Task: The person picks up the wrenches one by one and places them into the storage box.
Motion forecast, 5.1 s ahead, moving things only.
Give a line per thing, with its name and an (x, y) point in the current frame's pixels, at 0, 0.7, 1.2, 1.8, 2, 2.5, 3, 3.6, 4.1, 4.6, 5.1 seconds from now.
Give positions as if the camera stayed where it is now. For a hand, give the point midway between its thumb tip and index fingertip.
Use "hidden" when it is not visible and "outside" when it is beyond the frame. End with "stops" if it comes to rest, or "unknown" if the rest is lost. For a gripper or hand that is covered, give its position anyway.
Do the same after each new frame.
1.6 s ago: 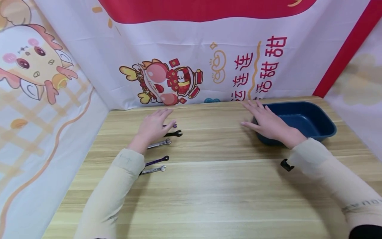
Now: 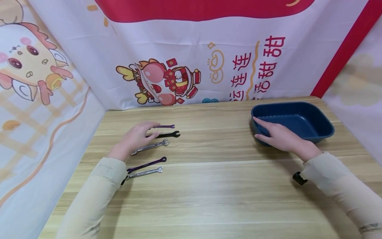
dark blue storage box: (292, 122) (293, 122) (290, 123) (285, 124) (282, 124) (276, 124) (271, 125) (264, 125) (259, 125) (254, 127) (250, 128)
left hand: (157, 129) (153, 135) (153, 136) stops
right hand: (251, 127) (252, 129) (250, 129) (244, 130) unknown

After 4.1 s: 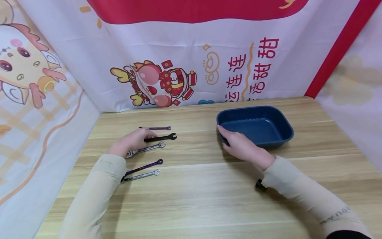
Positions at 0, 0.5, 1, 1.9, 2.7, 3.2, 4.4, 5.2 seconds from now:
dark blue storage box: (255, 126) (250, 128) (245, 128) (236, 129) (232, 130) stops
black wrench: (154, 139) (154, 139) (153, 139) (154, 137) (154, 136) (155, 135) (157, 134) (159, 131)
left hand: (150, 140) (149, 141) (147, 140) (148, 139) (149, 138) (148, 137) (151, 136) (153, 132)
right hand: (216, 135) (211, 136) (206, 137) (196, 139) (191, 139) (190, 140) (226, 127) (249, 128)

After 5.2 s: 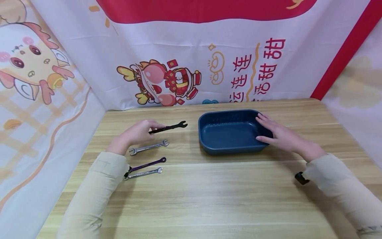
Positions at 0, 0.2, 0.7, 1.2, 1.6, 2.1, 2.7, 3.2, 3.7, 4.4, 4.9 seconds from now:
black wrench: (163, 129) (166, 128) (173, 126) (184, 123) (195, 121) (207, 119) (219, 122) (229, 125) (233, 128) (234, 137) (233, 141)
left hand: (157, 131) (159, 130) (167, 128) (179, 125) (190, 122) (201, 122) (212, 123) (221, 126) (226, 130) (228, 138) (228, 141)

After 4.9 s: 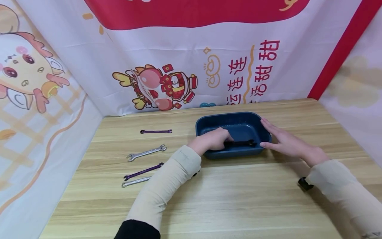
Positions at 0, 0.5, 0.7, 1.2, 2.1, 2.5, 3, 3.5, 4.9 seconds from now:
left hand: (226, 144) (227, 145) (227, 145) (227, 145) (228, 146) (226, 145) (230, 139) (230, 132) (202, 128)

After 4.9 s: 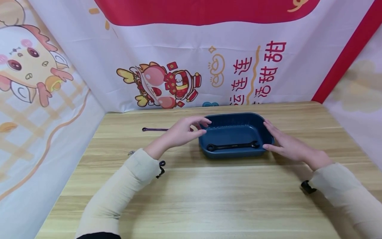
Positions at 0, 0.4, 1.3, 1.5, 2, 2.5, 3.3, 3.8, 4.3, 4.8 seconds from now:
left hand: (205, 127) (192, 128) (160, 144) (156, 143) (149, 147) stops

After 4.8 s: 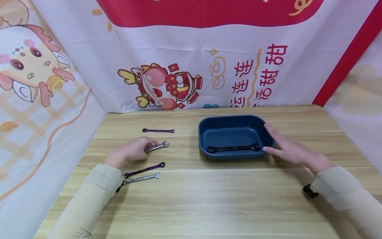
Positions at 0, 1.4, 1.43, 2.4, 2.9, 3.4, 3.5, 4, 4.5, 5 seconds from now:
large silver wrench: (150, 149) (153, 147) (153, 147) (159, 142) (161, 140) (165, 139) (166, 139) (170, 138) (176, 136) (182, 133)
left hand: (149, 150) (152, 148) (152, 148) (158, 143) (161, 140) (165, 140) (166, 141) (169, 140) (174, 137) (180, 135)

